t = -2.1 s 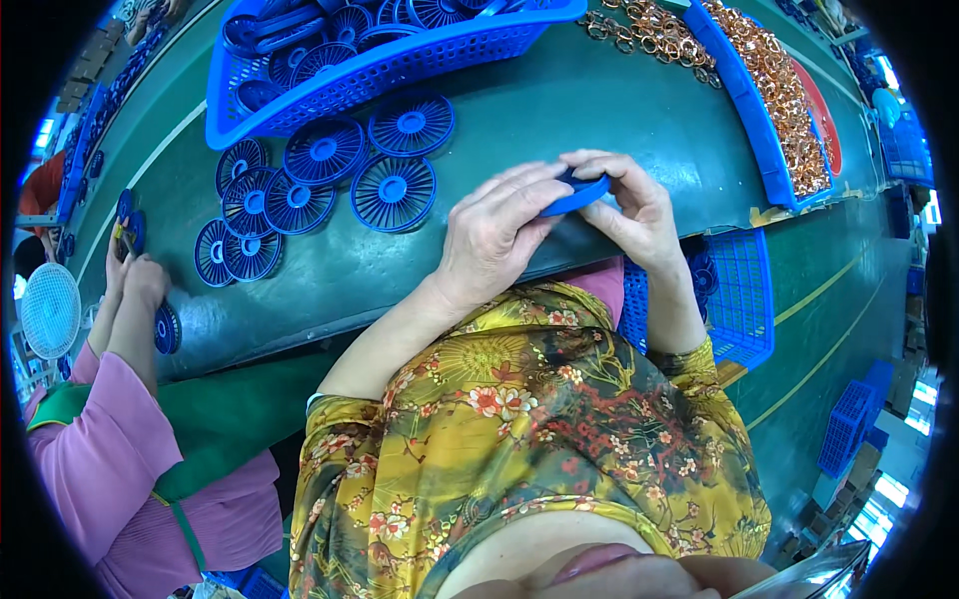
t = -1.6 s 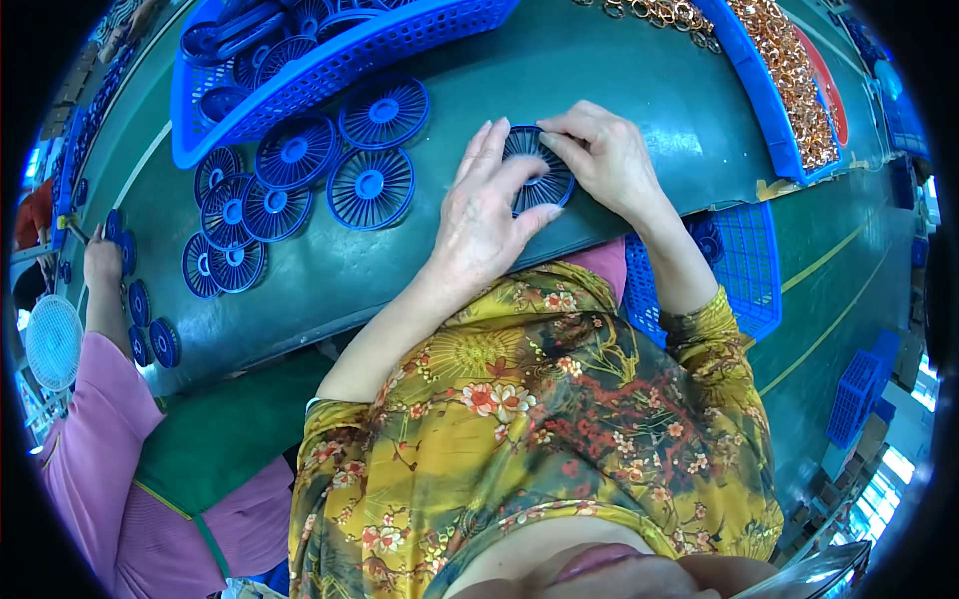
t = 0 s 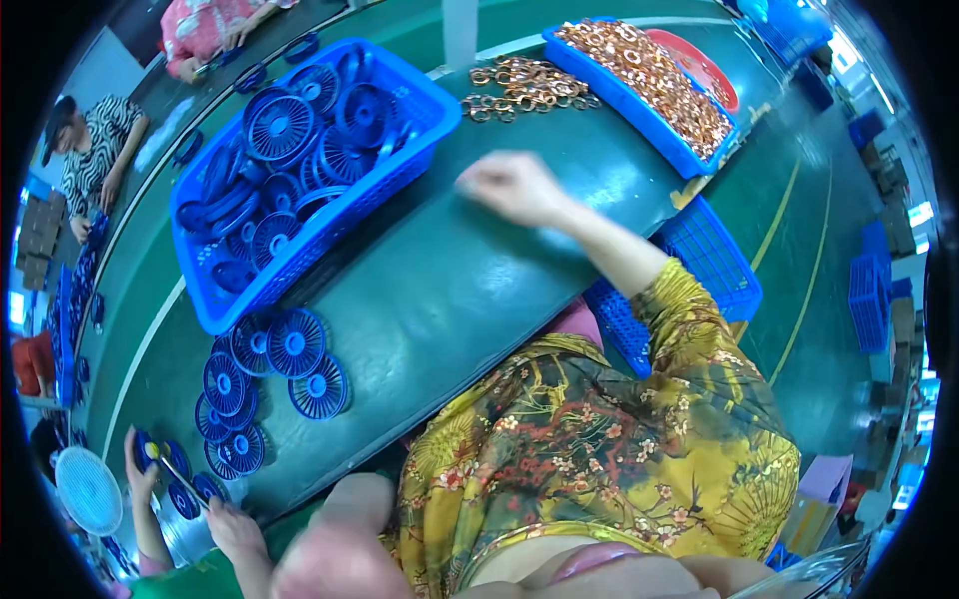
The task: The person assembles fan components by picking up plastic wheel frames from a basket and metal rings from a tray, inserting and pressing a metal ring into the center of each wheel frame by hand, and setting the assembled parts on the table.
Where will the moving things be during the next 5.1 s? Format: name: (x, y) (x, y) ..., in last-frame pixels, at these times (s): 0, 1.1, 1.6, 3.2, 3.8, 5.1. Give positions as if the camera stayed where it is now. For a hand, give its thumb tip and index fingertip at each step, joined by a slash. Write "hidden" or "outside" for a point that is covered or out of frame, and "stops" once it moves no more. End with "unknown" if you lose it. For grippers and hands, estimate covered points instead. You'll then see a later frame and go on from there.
blue plastic wheel frame: hidden hidden hidden (265, 120) (427, 195) (407, 267)
handful of copper rings: hidden (681, 92) (585, 101) (571, 90) (571, 90) hidden
copper metal ring: hidden hidden hidden (548, 177) (531, 184) (433, 258)
left hand: (161, 452)/(138, 415) (160, 407)/(146, 385) (159, 427)/(147, 415) (274, 117)/(226, 121) (376, 196)/(358, 165) (443, 290)/(397, 268)
right hand: (479, 183)/(474, 176) (670, 85)/(678, 68) (574, 121)/(570, 102) (552, 179)/(559, 176) (532, 205)/(531, 198) (426, 269)/(430, 243)

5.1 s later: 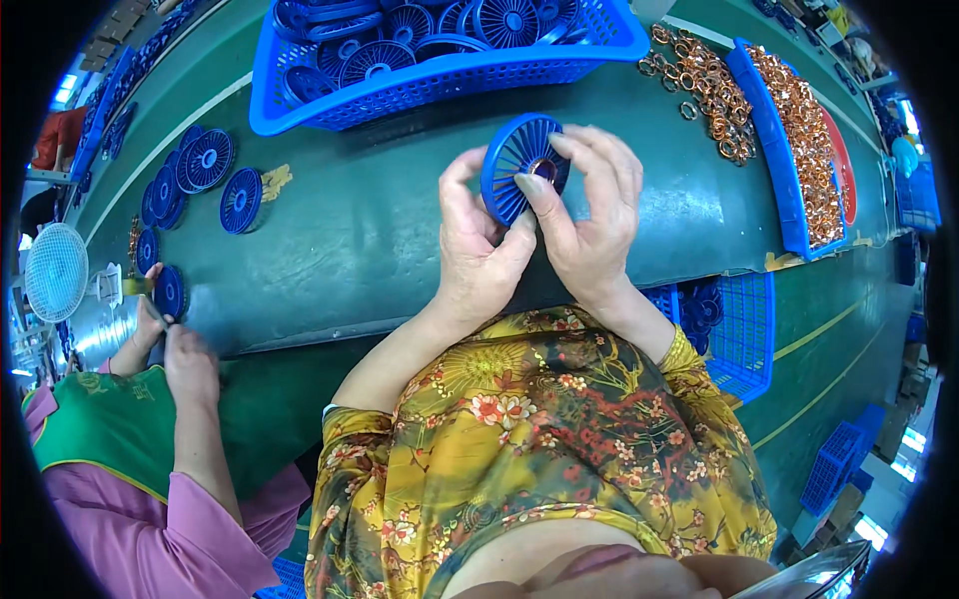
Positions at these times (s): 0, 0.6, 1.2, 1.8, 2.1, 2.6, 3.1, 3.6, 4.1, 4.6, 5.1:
blue plastic wheel frame: (524, 169) (520, 207) (513, 202) (512, 196) (524, 241) (520, 223) (406, 201) (293, 215) stops
blue plastic wheel frame: hidden hidden hidden hidden hidden hidden (455, 48) (455, 48) (456, 46) (488, 217) (524, 197)
copper metal ring: (541, 172) (524, 210) (546, 203) (529, 198) (529, 242) (528, 235) (418, 208) hidden hidden hidden hidden
copper metal ring: hidden hidden hidden hidden hidden hidden hidden (664, 123) (655, 130) (636, 171) (549, 210)
left hand: (532, 211)/(491, 164) (494, 201)/(501, 172) (491, 197)/(495, 172) (510, 225)/(491, 194) (518, 243)/(520, 190) (523, 240)/(496, 186) (416, 217)/(388, 183) (435, 110)/(412, 69) (451, 60)/(431, 32) (510, 261)/(507, 194) (454, 153)/(518, 174)
right hand: (527, 180)/(546, 155) (527, 230)/(525, 187) (535, 226)/(557, 217) (527, 220)/(534, 202) (542, 258)/(534, 228) (537, 220)/(527, 172) (570, 152)/(583, 122) (667, 111)/(676, 119) (654, 140)/(662, 140) (624, 182)/(635, 177) (541, 230)/(562, 229)

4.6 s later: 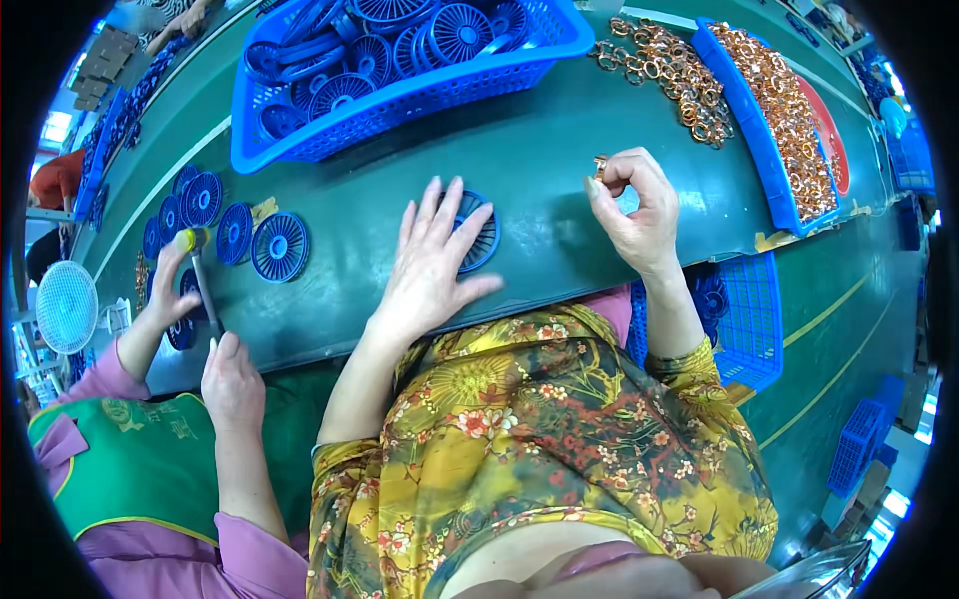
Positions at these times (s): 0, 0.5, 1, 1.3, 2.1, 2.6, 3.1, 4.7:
blue plastic wheel frame: (463, 232) (488, 209) (485, 234) (485, 230) (495, 277) (495, 257) (307, 241) hidden
copper metal ring: (601, 169) (509, 219) (493, 228) (493, 222) (496, 274) (500, 265) hidden hidden
copper metal ring: hidden hidden hidden hidden hidden hidden (701, 132) (537, 190)
left hand: (489, 273)/(479, 208) (414, 176)/(482, 187) (471, 205)/(485, 206) (472, 202)/(480, 207) (489, 262)/(497, 233) (490, 269)/(473, 225) (355, 215)/(327, 191) (510, 204)/(491, 171)
right hand: (591, 182)/(600, 176) (505, 240)/(523, 236) (496, 247)/(514, 243) (498, 241)/(511, 240) (507, 291)/(490, 263) (512, 254)/(500, 191) (693, 137)/(701, 143) (536, 209)/(544, 170)

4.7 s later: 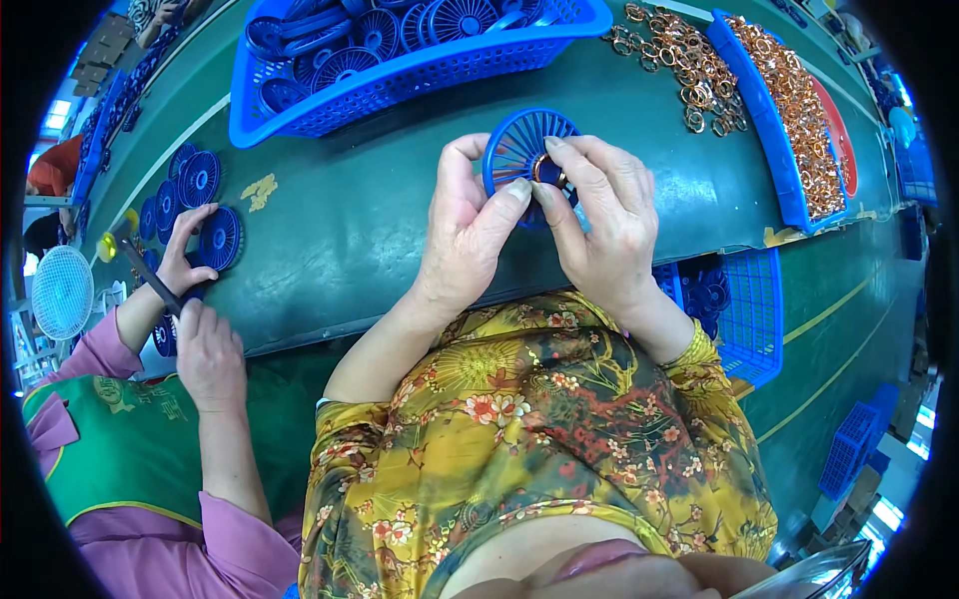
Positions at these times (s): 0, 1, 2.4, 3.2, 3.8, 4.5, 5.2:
blue plastic wheel frame: (533, 165) (535, 190) (536, 212) (400, 189) (283, 243) (286, 244) (291, 246)
blue plastic wheel frame: outside outside outside outside outside outside (539, 176)
copper metal ring: (548, 169) (538, 206) hidden hidden hidden hidden hidden
copper metal ring: hidden hidden hidden hidden (692, 122) (670, 140) (554, 180)
left hand: (520, 183)/(500, 149) (536, 211)/(512, 158) (519, 232)/(513, 218) (398, 225)/(398, 195) (323, 251)/(295, 232) outside (504, 159)/(513, 153)
right hand: (546, 189)/(556, 149) (548, 196)/(545, 169) (544, 230)/(558, 193) (594, 184)/(614, 145) (679, 135)/(687, 138) (664, 153)/(670, 150) (545, 206)/(563, 198)

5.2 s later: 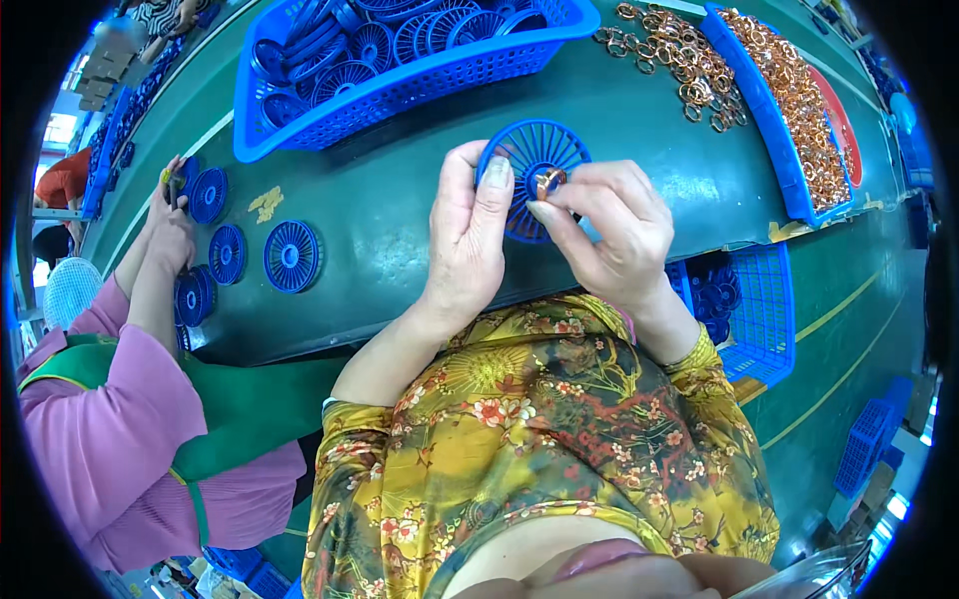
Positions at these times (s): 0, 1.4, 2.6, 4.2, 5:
blue plastic wheel frame: (533, 180) (536, 208) hidden (292, 237) (292, 237)
blue plastic wheel frame: hidden hidden (447, 16) (508, 219) (364, 206)
copper metal ring: (548, 183) (542, 224) hidden hidden hidden
copper metal ring: hidden hidden (667, 125) (530, 218) hidden
left hand: (498, 164)/(508, 158) (539, 226)/(511, 169) (460, 24)/(441, 13) (525, 213)/(512, 175) (480, 26)/(459, 4)
right hand: (541, 209)/(558, 200) (549, 210)/(549, 178) (666, 139)/(671, 134) (529, 241)/(535, 193) (665, 120)/(678, 128)

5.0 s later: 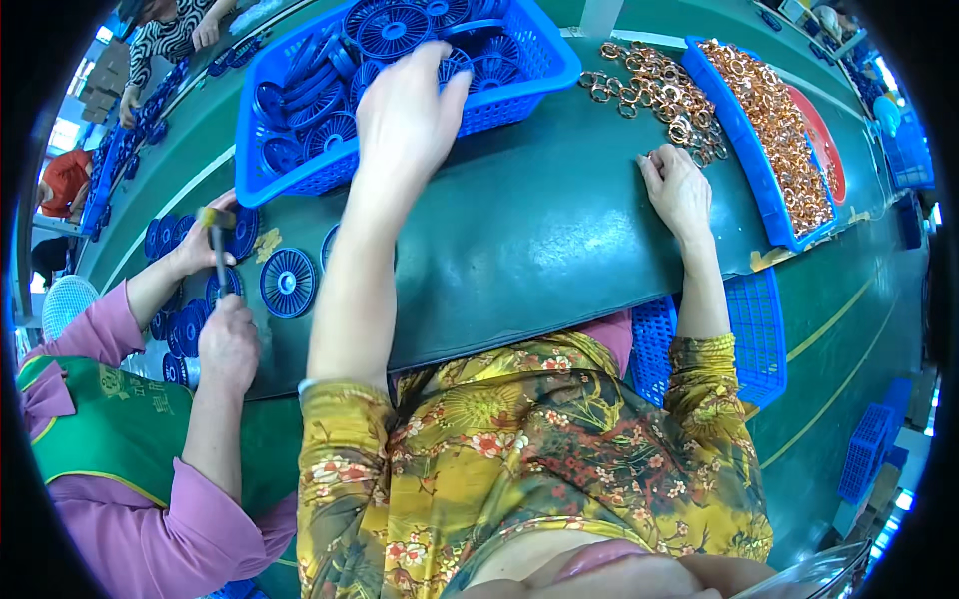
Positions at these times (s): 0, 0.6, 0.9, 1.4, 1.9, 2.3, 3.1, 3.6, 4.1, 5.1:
blue plastic wheel frame: (445, 72) (487, 234) (495, 234) (510, 227) (519, 249) (545, 276) (446, 254) (382, 241) stops
blue plastic wheel frame: hidden hidden hidden hidden hidden hidden hidden (344, 79) (482, 198) (532, 290)
copper metal ring: (646, 157) (620, 214) (578, 237) (523, 235) (517, 253) (549, 288) hidden hidden hidden hidden
copper metal ring: hidden hidden hidden hidden hidden hidden (669, 138) (666, 148) (598, 211) hidden
left hand: (463, 78)/(443, 55) (489, 253)/(472, 200) (496, 233)/(486, 219) (500, 251)/(488, 224) (507, 266)/(507, 214) (543, 292)/(527, 237) (428, 178)/(413, 153) (328, 94)/(330, 54) (469, 227)/(460, 214) (523, 311)/(518, 235)
right hand: (643, 158)/(657, 165) (611, 228)/(620, 215) (569, 254)/(583, 245) (522, 252)/(532, 247) (523, 274)/(523, 243) (556, 281)/(539, 237) (661, 144)/(673, 148) (659, 152)/(666, 156) (588, 227)/(601, 220) (535, 312)/(524, 272)

